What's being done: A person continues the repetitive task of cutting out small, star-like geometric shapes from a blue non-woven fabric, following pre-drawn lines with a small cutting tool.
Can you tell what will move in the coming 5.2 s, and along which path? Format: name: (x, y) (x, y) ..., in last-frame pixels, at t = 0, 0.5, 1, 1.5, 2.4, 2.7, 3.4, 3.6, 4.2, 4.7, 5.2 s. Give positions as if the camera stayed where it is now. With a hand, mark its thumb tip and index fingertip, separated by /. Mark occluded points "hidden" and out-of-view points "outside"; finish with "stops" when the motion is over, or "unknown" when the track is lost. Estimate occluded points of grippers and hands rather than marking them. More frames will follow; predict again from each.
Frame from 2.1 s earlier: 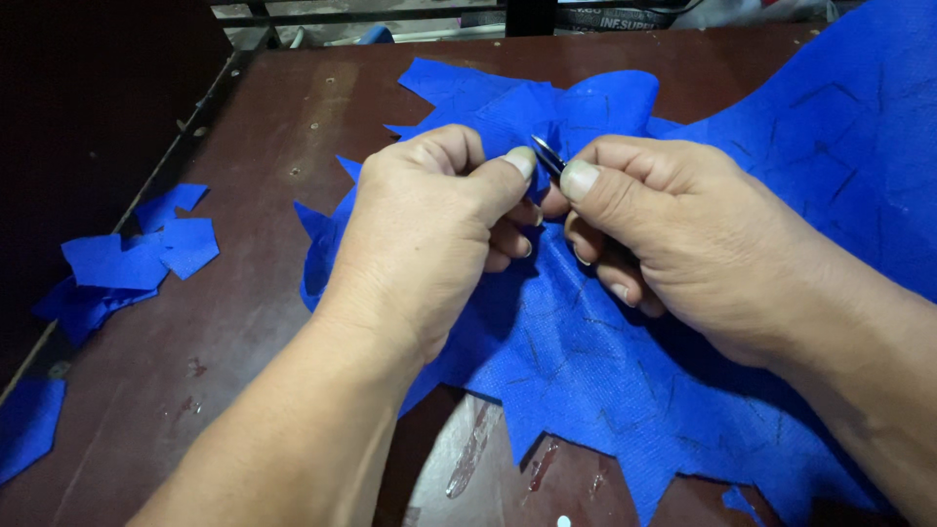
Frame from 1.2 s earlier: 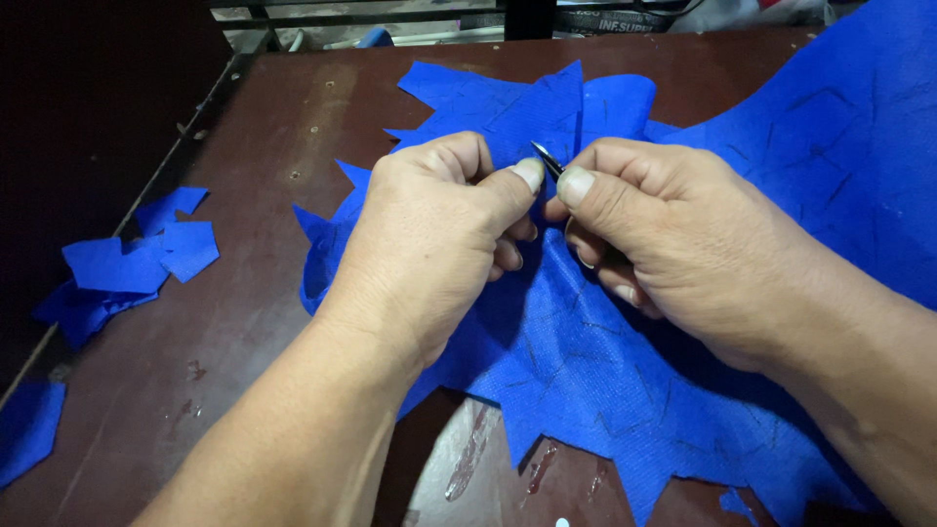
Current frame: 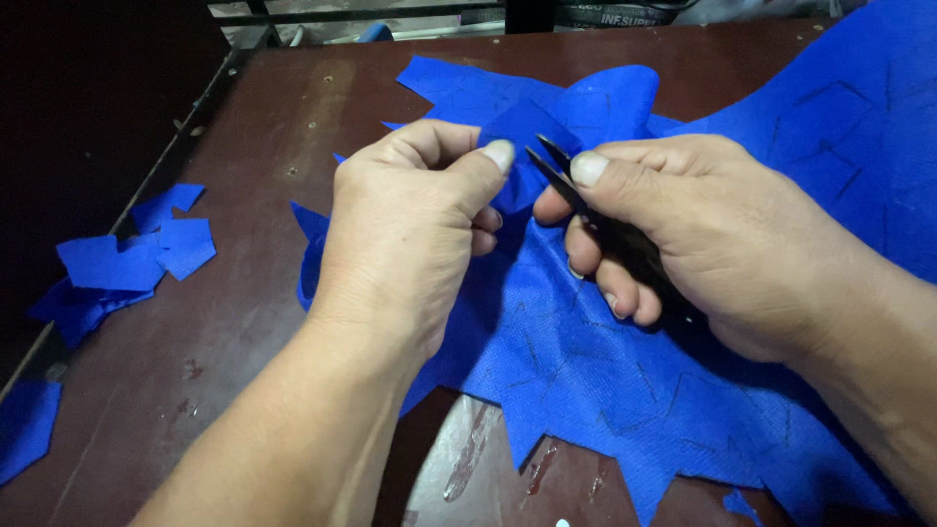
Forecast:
black thread snips: (615, 234) (617, 231) (628, 222) (613, 236) (611, 240) (614, 234) (606, 236) (607, 237) (607, 239) (619, 226) (626, 216)
small notched blue fabric piece: (515, 146) (516, 133) (500, 163) (509, 153) (508, 177) (518, 159) (536, 169) (536, 170) (532, 181) (533, 178) (520, 155)
left hand: (509, 145)/(502, 160) (498, 138)/(488, 146) (477, 133)/(480, 142) (486, 131)/(487, 156) (498, 135)/(473, 175) (496, 142)/(491, 168) (520, 145)/(506, 185) (520, 148)/(506, 185) (524, 150)/(505, 189) (514, 163)/(516, 174) (500, 166)/(477, 119)
right hand: (572, 157)/(536, 214) (577, 164)/(536, 216) (596, 156)/(553, 213) (569, 169)/(538, 224) (564, 172)/(539, 226) (571, 168)/(537, 218) (566, 159)/(579, 246) (566, 159)/(580, 244) (559, 165)/(582, 238) (580, 154)/(565, 195) (605, 133)/(569, 180)

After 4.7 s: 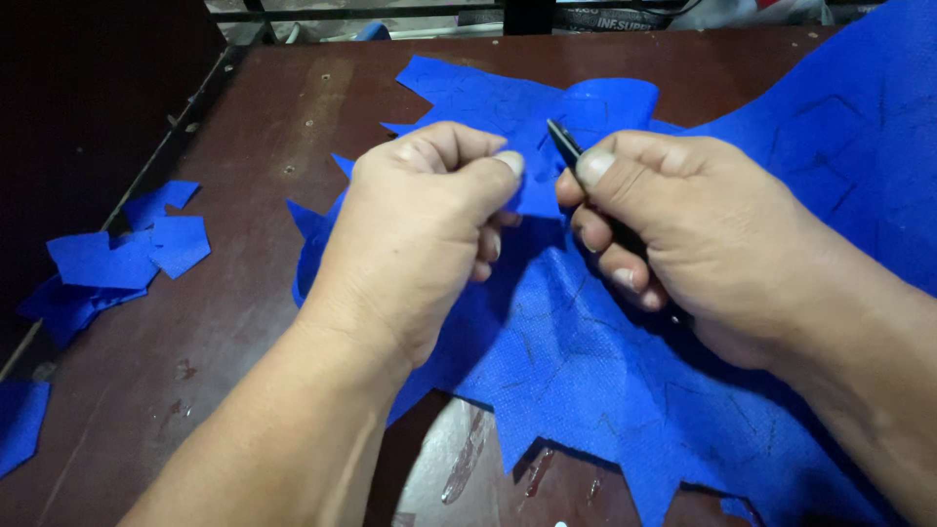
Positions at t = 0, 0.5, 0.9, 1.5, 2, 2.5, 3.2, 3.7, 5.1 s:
large blue fabric sheet: (637, 344) (637, 344) (637, 344) (637, 344) (589, 279) (615, 258) (650, 249) (681, 255) (671, 162)
black thread snips: (618, 227) (625, 217) (621, 218) (620, 222) (630, 217) (661, 166) (716, 199) (754, 166) (838, 96)
small notched blue fabric piece: (533, 179) (520, 154) (458, 107) (161, 258) (132, 266) stops
left hand: (514, 163)/(516, 174) (500, 166)/(476, 119) (433, 105)/(398, 87) (114, 242)/(116, 198) (336, 241)/(324, 218) (365, 211)/(341, 198) (405, 205)/(383, 248) (408, 230)/(400, 224) (371, 223)/(350, 212)
right hand: (579, 155)/(564, 195) (604, 135)/(568, 180) (598, 130)/(563, 179) (592, 147)/(564, 184) (604, 136)/(575, 172) (598, 170)/(604, 145) (683, 233)/(659, 177) (722, 187)/(737, 176) (827, 117)/(833, 109)

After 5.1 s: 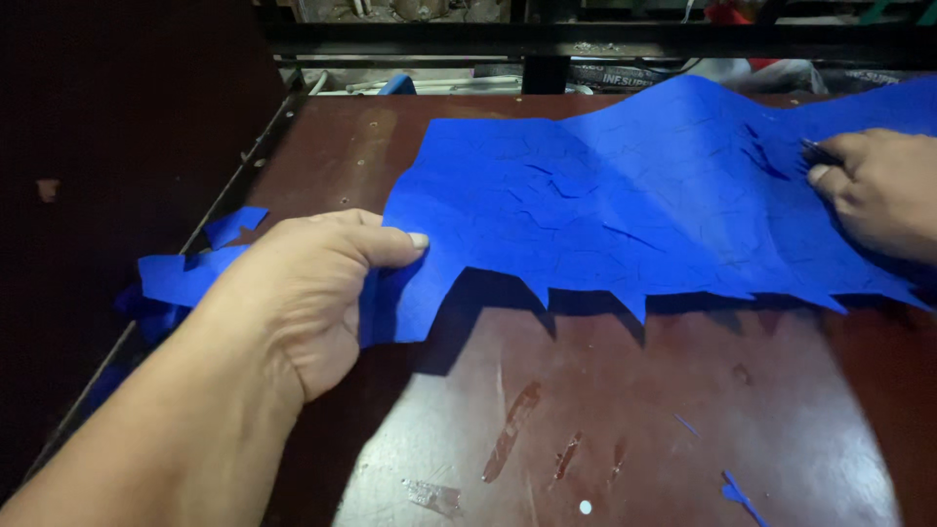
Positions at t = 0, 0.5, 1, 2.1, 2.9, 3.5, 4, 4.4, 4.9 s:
large blue fabric sheet: (674, 205) (680, 158) (621, 200) (619, 219) (622, 218) (625, 226) stops
black thread snips: (820, 154) (645, 238) (656, 186) (511, 327) (506, 315) (498, 315) (497, 313) (493, 306) (492, 299)
left hand: (427, 245)/(412, 235) (434, 243)/(440, 187) (408, 250)/(420, 207) (416, 263)/(401, 237) (432, 252)/(424, 251) (426, 241)/(425, 252) (423, 236)/(421, 254) (420, 234)/(424, 255) (420, 237)/(432, 259)
right hand: (811, 171)/(817, 165) (643, 187)/(576, 219) (648, 196)/(663, 189) (476, 258)/(446, 305) (478, 262)/(453, 304) (472, 264)/(456, 306) (475, 263)/(460, 309) stops

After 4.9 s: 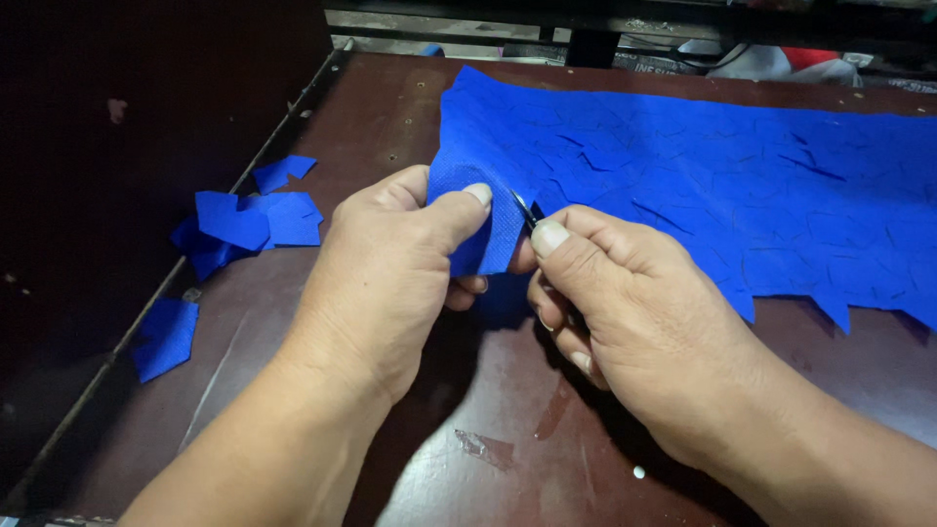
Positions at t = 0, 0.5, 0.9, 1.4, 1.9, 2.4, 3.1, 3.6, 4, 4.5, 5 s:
large blue fabric sheet: (703, 198) (698, 198) (700, 199) (700, 197) (694, 200) (694, 199) (676, 214) (676, 227) (723, 283) (655, 255) (653, 236)
black thread snips: (550, 261) (549, 260) (546, 257) (546, 256) (544, 250) (543, 250) (707, 119) (715, 240) (687, 157) (589, 251) (605, 223)
left hand: (484, 190)/(495, 214) (479, 194)/(482, 216) (480, 195)/(483, 216) (484, 197)/(485, 215) (494, 198)/(498, 223) (496, 202)/(494, 229) (478, 203)/(476, 226) (476, 193)/(465, 203) (461, 209)/(461, 199) (444, 222)/(455, 205) (437, 190)/(446, 166)
right hand: (539, 227)/(518, 273) (539, 227)/(515, 270) (535, 226)/(516, 279) (535, 229)/(515, 273) (532, 218)/(547, 293) (532, 218)/(547, 294) (715, 79)/(685, 126) (719, 264)/(761, 264) (687, 172)/(718, 211) (549, 194)/(515, 242) (592, 151)/(564, 160)

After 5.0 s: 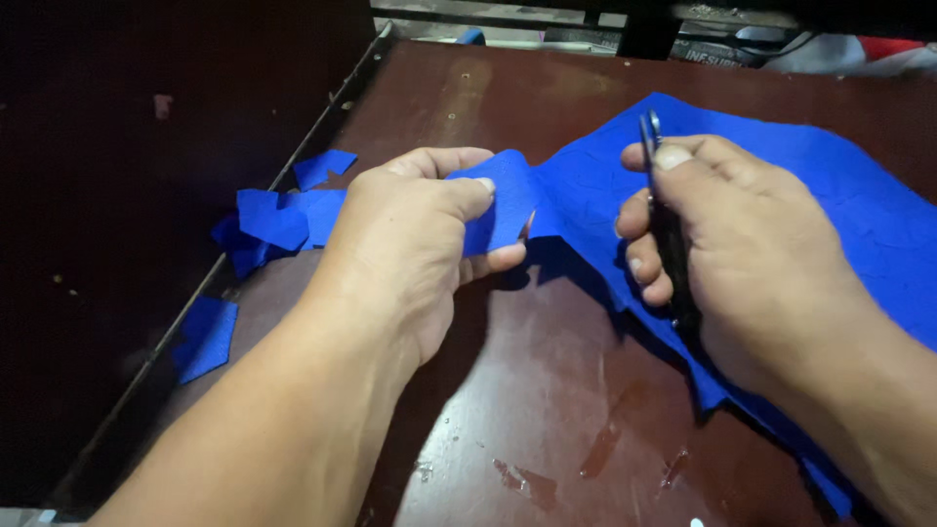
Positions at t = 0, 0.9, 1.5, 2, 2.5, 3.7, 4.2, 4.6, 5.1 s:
large blue fabric sheet: (732, 256) (739, 268) (758, 271) (737, 270) (734, 270) (768, 285) (756, 278) (760, 270) (753, 265)
black thread snips: (669, 234) (630, 301) (607, 278) (594, 280) (622, 288) (636, 215) (633, 224) (627, 252) (612, 240)
left hand: (486, 193)/(496, 166) (471, 203)/(468, 160) (490, 192)/(480, 181) (484, 200)/(477, 177) (474, 233)/(484, 153) (480, 203)/(490, 189) (478, 200)/(497, 184) (501, 169)/(493, 158) (505, 163)/(494, 158)
right hand: (660, 154)/(626, 162) (577, 233)/(545, 301) (563, 209)/(534, 262) (550, 209)/(524, 267) (581, 216)/(537, 281) (598, 154)/(572, 191) (595, 157)/(566, 203) (582, 193)/(552, 249) (568, 180)/(543, 234)

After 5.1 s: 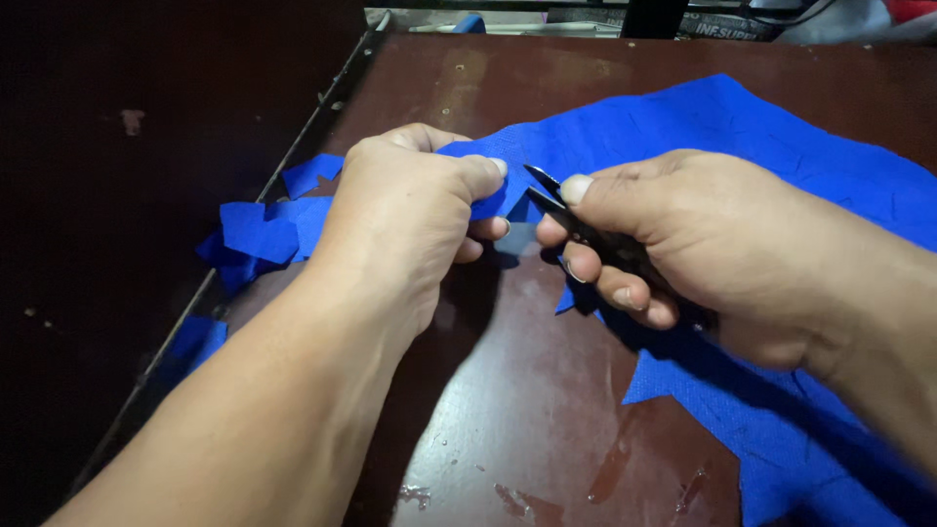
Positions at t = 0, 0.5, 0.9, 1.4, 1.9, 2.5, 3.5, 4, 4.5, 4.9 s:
large blue fabric sheet: (769, 271) (770, 266) (770, 265) (766, 270) (746, 305) (752, 285) (746, 264) (752, 261) (749, 257) (753, 252)
black thread snips: (615, 246) (604, 248) (607, 250) (614, 249) (668, 222) (640, 246) (622, 271) (625, 267) (610, 262) (605, 261)
left hand: (498, 167)/(486, 162) (504, 169)/(497, 158) (476, 194)/(492, 152) (493, 193)/(491, 161) (495, 198)/(490, 154) (508, 173)/(502, 161) (477, 149)/(493, 143) (488, 160)/(489, 163) (499, 176)/(488, 160) (509, 192)/(501, 165)
right hand: (566, 183)/(541, 240) (564, 186)/(544, 237) (565, 188)/(545, 239) (577, 184)/(549, 232) (623, 157)/(587, 222) (593, 172)/(558, 237) (566, 202)/(542, 268) (578, 194)/(542, 262) (562, 187)/(536, 250) (560, 192)/(543, 247)

